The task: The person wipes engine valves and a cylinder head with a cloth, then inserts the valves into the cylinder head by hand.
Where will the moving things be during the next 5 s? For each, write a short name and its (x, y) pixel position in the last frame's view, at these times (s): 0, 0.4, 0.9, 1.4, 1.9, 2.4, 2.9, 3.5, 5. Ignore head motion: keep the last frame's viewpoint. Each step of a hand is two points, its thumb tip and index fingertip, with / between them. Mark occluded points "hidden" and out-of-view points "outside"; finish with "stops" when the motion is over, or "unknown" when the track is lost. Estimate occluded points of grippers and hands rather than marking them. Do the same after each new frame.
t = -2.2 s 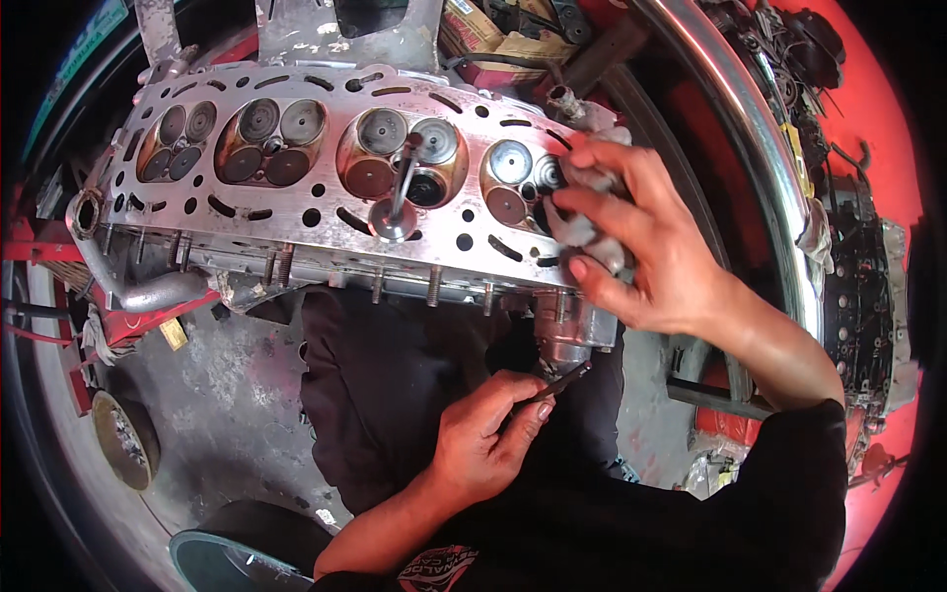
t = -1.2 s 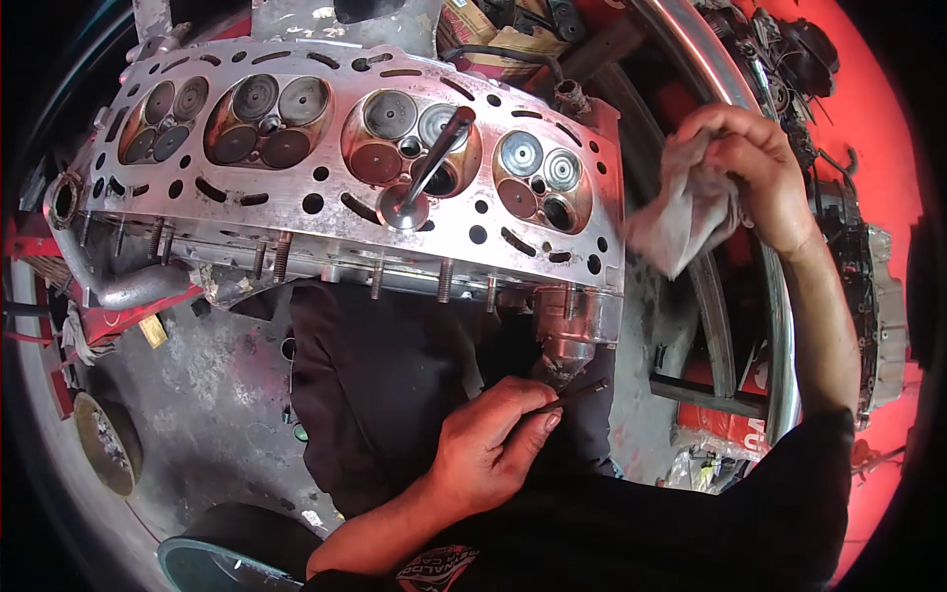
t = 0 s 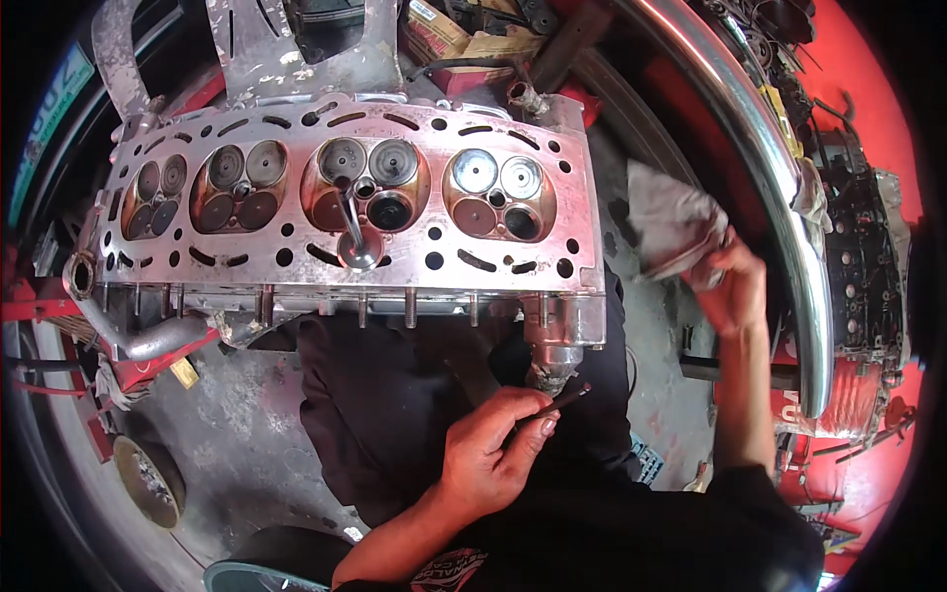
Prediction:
grey wiping cloth: (673, 222) (642, 226) (678, 225) (518, 216) (671, 122) (650, 211) (542, 254) (661, 90) (650, 230)
dark-stemmed engine valve: (550, 407) (539, 408) (549, 415) (561, 419) (558, 423) hidden hidden (538, 463) hidden
left hand: (542, 420)/(545, 404) (536, 420)/(540, 404) (542, 427)/(545, 408) (558, 435)/(554, 415) (554, 435)/(549, 417) (554, 444)/(553, 424) (554, 446)/(554, 426) (534, 478)/(543, 462) (470, 378)/(473, 365)
right hand: (720, 255)/(699, 213) (666, 215)/(659, 187) (708, 192)/(669, 168) (571, 235)/(534, 220) (719, 124)/(675, 75) (690, 253)/(660, 202) (584, 297)/(553, 261) (684, 76)/(669, 15) (670, 221)/(616, 183)

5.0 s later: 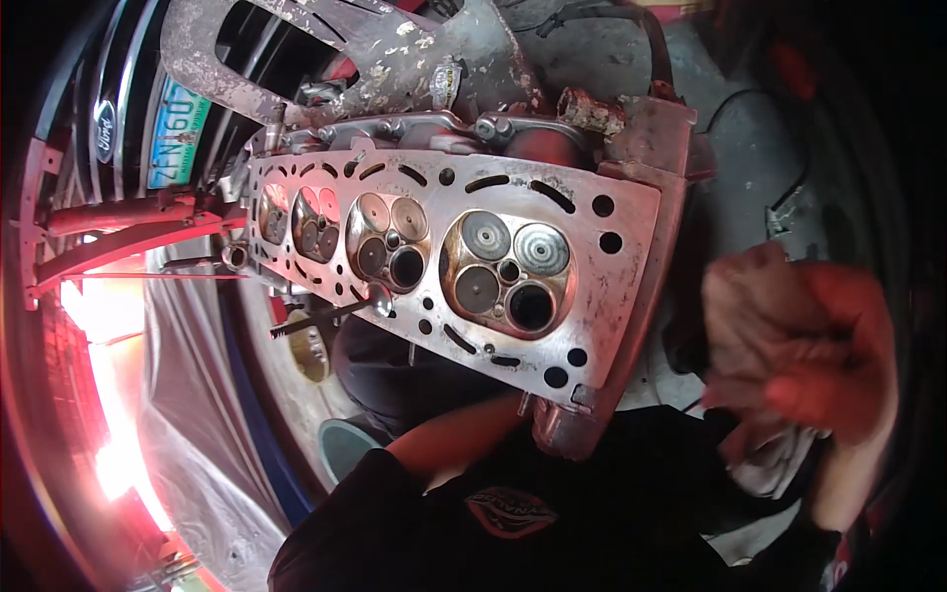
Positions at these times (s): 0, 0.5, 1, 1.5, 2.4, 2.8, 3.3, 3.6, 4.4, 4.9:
grey wiping cloth: (758, 355) (618, 462) (488, 371) (497, 347) (662, 479) (661, 529) (759, 506) (723, 386) (588, 313) (745, 231)
dark-stemmed engine valve: hidden hidden hidden hidden (550, 490) (655, 563) (726, 553) (554, 483) (594, 484) (598, 465)
left hand: (586, 363)/(597, 351) (610, 380)/(623, 371) (614, 401)/(620, 395) (624, 405)/(630, 403) (539, 525)/(548, 488) (631, 506)/(673, 532) (672, 538)/(733, 516) (551, 505)/(574, 463) (578, 502)/(602, 476) (583, 477)/(600, 452)
right hand: (780, 368)/(760, 248) (633, 472)/(602, 315) (463, 284)/(438, 248) (484, 284)/(453, 221) (728, 564)/(747, 456) outside/(711, 508) (762, 567)/(816, 421) (718, 367)/(756, 315) (573, 350)/(605, 301) (822, 243)/(683, 190)

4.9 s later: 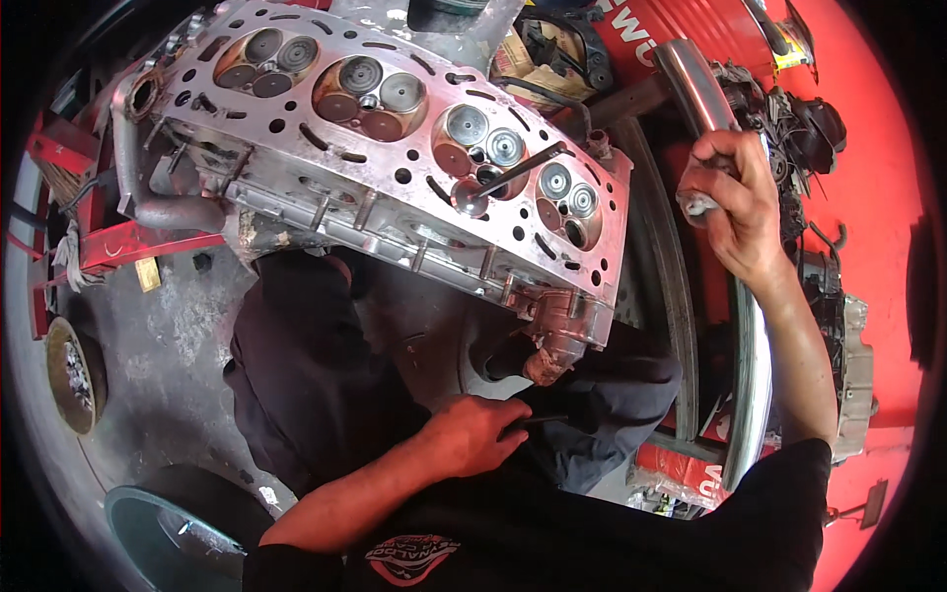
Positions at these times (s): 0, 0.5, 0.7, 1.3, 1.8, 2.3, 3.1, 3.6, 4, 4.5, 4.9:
grey wiping cloth: (698, 192) (597, 230) (626, 259) (618, 331) (629, 321) (630, 322) (623, 316) (624, 314) (620, 320) (621, 317) (638, 305)
dark-stemmed engine valve: (533, 420) (543, 432) (547, 437) (562, 455) (551, 259) (590, 227) hidden hidden hidden hidden (694, 221)
left hand: (525, 437)/(528, 410) (530, 452)/(532, 429) (535, 455)/(536, 432) (556, 454)/(561, 440) (526, 279)/(537, 253) (562, 224)/(587, 201) (582, 217)/(590, 214) (609, 229)/(608, 227) (583, 230)/(577, 226) (598, 203)/(590, 199) (681, 217)/(691, 205)
right hand: (715, 197)/(691, 178) (611, 255)/(585, 239) (638, 250)/(611, 241) (644, 318)/(619, 310) (633, 307)/(623, 289) (635, 312)/(628, 291) (630, 309)/(621, 288) (626, 309)/(620, 289) (622, 309)/(620, 289) (624, 309)/(623, 287) (671, 289)/(637, 271)

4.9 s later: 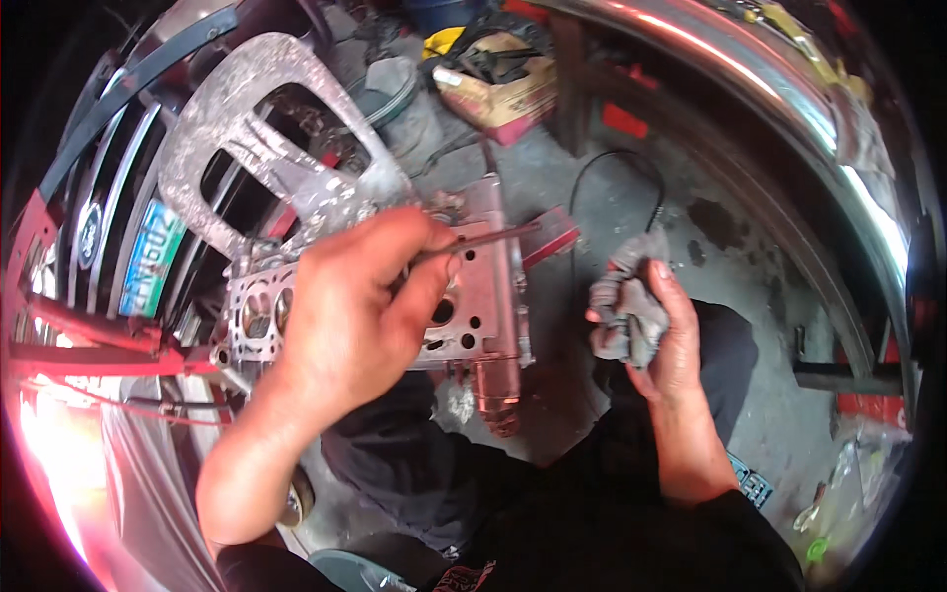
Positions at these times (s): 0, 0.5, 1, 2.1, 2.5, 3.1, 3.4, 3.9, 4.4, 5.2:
grey wiping cloth: (629, 303) (673, 254) (669, 294) (676, 295) (817, 311) hidden hidden hidden (768, 384) (822, 360)
dark-stemmed engine valve: (476, 241) (455, 310) hidden hidden (445, 304) stops
left hand: (438, 263)/(435, 244) (418, 336)/(410, 332) (400, 310)/(400, 302) (403, 329)/(441, 312) (396, 422)/(396, 412) (460, 415)/(463, 401) (490, 453)/(494, 434) (605, 499)/(616, 471) (784, 382)/(785, 357) (673, 543)/(723, 539)
right hand: (664, 261)/(618, 261) (679, 219)/(668, 217) (677, 251)/(670, 249) (681, 252)/(673, 252) (838, 277)/(828, 271) (635, 479)/(641, 473) (647, 484)/(664, 471) (743, 459)/(741, 458) (711, 588)/(798, 416) (827, 351)/(832, 334)

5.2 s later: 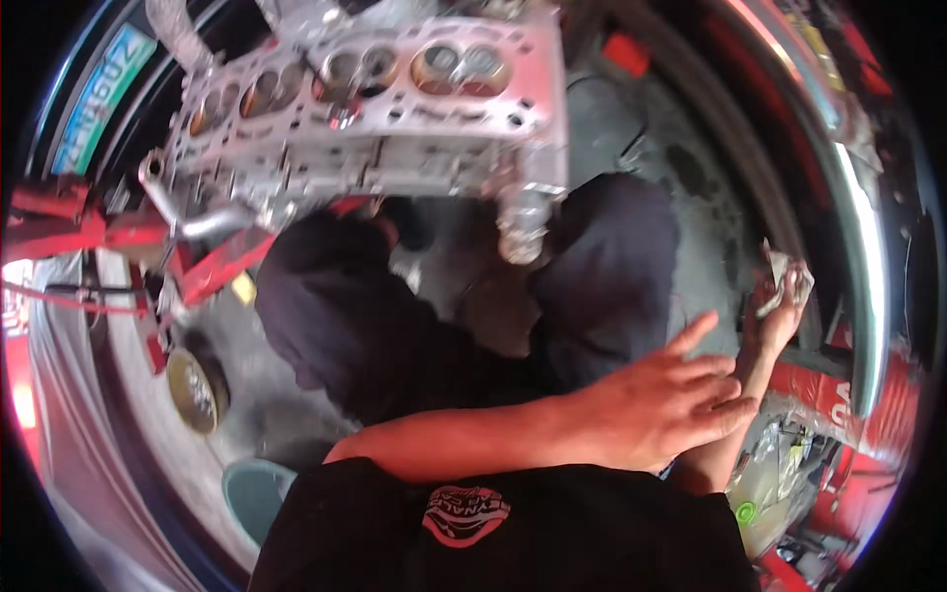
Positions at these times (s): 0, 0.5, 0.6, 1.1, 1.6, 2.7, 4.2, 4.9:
thin black rubber hose: hidden hidden hidden hidden hidden (504, 222) (521, 223) (524, 230)
left hand: (688, 419)/(753, 401) (492, 281)/(490, 273) (495, 259)/(495, 256) (471, 287)/(471, 289) (472, 290)/(471, 284) (469, 182)/(485, 151) (461, 151)/(486, 132) (460, 154)/(488, 134)
right hand: (790, 273)/(794, 262) (647, 368)/(642, 374) (656, 357)/(648, 363) (745, 267)/(717, 249) (753, 238)/(719, 215) (485, 154)/(471, 78) (484, 156)/(475, 96) (489, 157)/(473, 97)

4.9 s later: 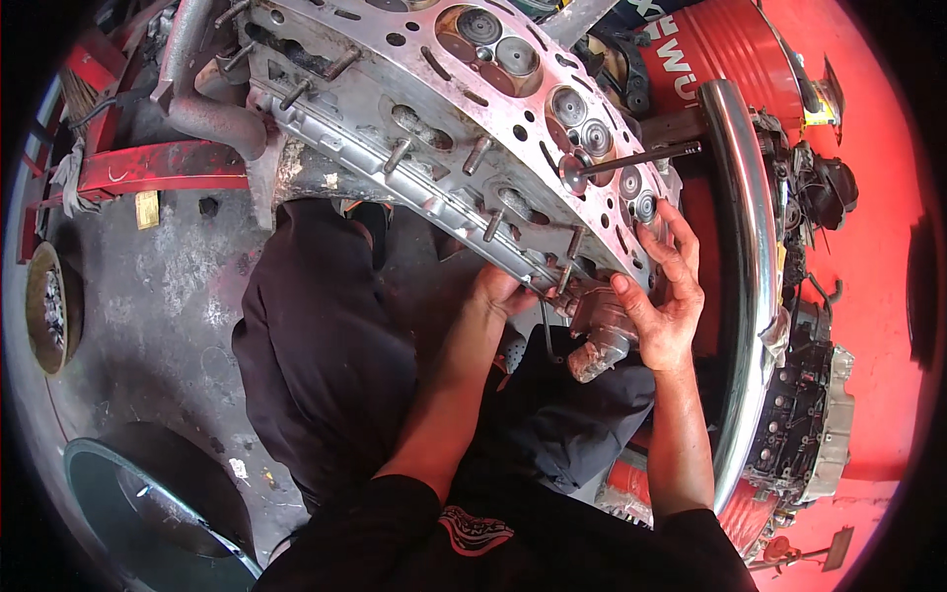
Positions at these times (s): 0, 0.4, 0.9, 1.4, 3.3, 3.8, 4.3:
left hand: (528, 231)/(558, 229) (526, 230)/(553, 232) (537, 250)/(549, 245) (543, 251)/(564, 244) (528, 242)/(556, 235) stops
right hand: (612, 284)/(637, 235) (610, 283)/(635, 234) (611, 283)/(641, 229) (605, 269)/(640, 227) (605, 250)/(624, 224) (543, 340)/(583, 274) (570, 201)/(597, 179)

